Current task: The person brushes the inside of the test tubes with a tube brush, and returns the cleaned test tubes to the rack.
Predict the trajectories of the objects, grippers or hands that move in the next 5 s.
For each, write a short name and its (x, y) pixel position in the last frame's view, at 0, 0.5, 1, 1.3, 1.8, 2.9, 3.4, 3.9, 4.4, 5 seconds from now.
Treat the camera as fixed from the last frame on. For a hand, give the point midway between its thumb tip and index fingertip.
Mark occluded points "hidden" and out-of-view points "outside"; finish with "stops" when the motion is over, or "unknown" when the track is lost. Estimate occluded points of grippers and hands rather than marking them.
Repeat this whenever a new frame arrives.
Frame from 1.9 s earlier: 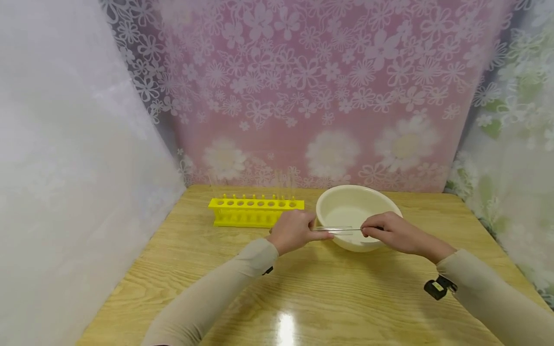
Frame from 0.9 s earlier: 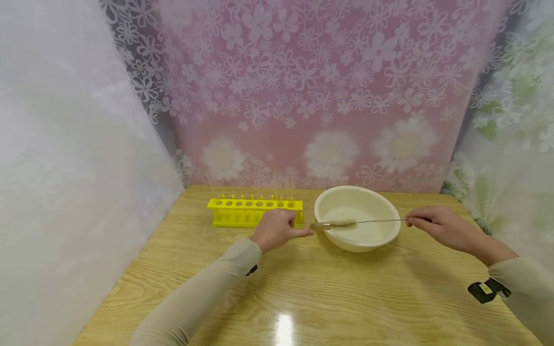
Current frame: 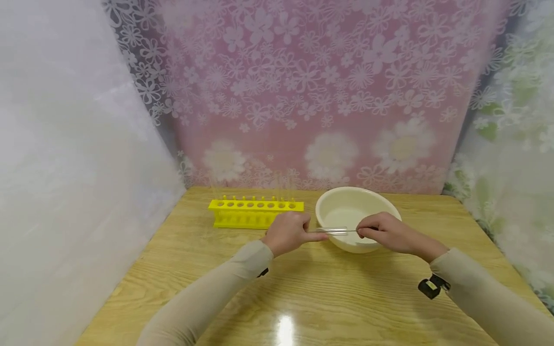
wire tube brush: (315, 232) (351, 227) (368, 222) (349, 226) (312, 230) (371, 220) (408, 209) (405, 211) (401, 215) (400, 216)
clear glass test tube: (307, 232) (299, 230) (294, 229) (303, 228) (308, 230) (292, 225) (293, 219) (298, 218) (302, 214) (304, 213)
left hand: (320, 236) (311, 237) (309, 234) (317, 235) (323, 234) (307, 230) (308, 225) (316, 221) (323, 216) (323, 216)
right hand: (362, 234) (401, 229) (419, 220) (399, 223) (361, 231) (422, 219) (465, 211) (459, 212) (455, 215) (455, 215)

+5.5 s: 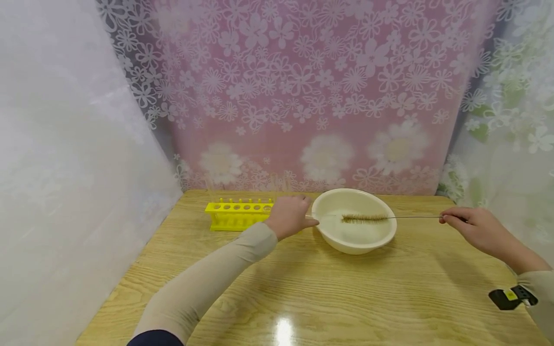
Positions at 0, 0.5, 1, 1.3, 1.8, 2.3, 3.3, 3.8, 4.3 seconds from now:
wire tube brush: (393, 217) (390, 217) (385, 218) (383, 218) (383, 219) (383, 220) (375, 220) stops
clear glass test tube: (299, 215) (290, 202) (252, 192) (237, 191) (220, 186) (217, 188) (223, 199) stops
left hand: (318, 216) (304, 202) (269, 185) (255, 184) (236, 178) (232, 183) (233, 195) (233, 199) (241, 206)
right hand: (445, 216) (441, 216) (436, 216) (434, 216) (433, 218) (433, 217) (421, 216) (416, 216) (413, 219)

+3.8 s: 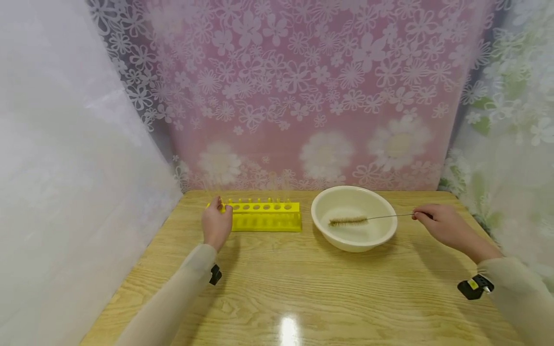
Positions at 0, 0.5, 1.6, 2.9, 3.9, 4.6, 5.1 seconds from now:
wire tube brush: (373, 218) (372, 220) (366, 224) (373, 213) (384, 205) stops
clear glass test tube: (275, 199) (275, 199) (273, 198) (269, 186) (293, 201) (295, 214) (296, 214)
left hand: (231, 200) (239, 206) (282, 193) (282, 183) (310, 199) (313, 215) (313, 217)
right hand: (417, 213) (413, 216) (407, 223) (421, 213) (434, 209) stops

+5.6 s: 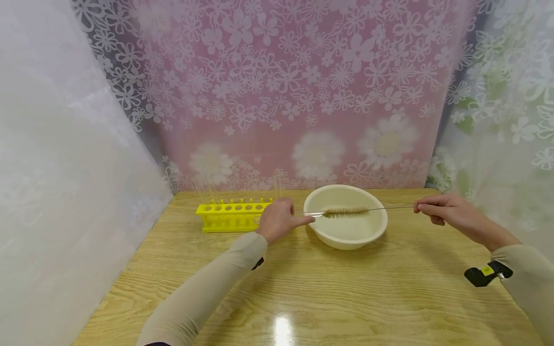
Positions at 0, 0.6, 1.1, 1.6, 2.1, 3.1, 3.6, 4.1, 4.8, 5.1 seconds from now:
wire tube brush: (370, 210) (349, 214) (320, 218) (310, 220) (314, 218) (317, 221) stops
clear glass test tube: (291, 216) (302, 218) (305, 220) stops
left hand: (309, 219) (320, 222) (322, 223) (324, 224) (321, 225) stops
right hand: (419, 207) (394, 212) (366, 215) (355, 218) (359, 219) (364, 220) (364, 222) (365, 221) (361, 223) (365, 223)

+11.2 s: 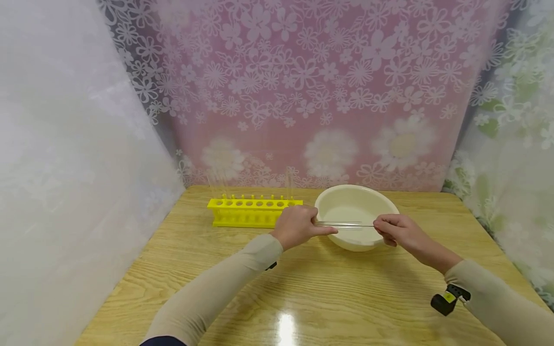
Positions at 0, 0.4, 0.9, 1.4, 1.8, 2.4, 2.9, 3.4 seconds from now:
wire tube brush: (332, 225) (337, 226) (343, 225) (344, 226) (338, 226) (333, 227) (341, 228) (351, 227)
right hand: (384, 228) (391, 229) (395, 229) (396, 230) (387, 233) (387, 234) (392, 235) (402, 233)

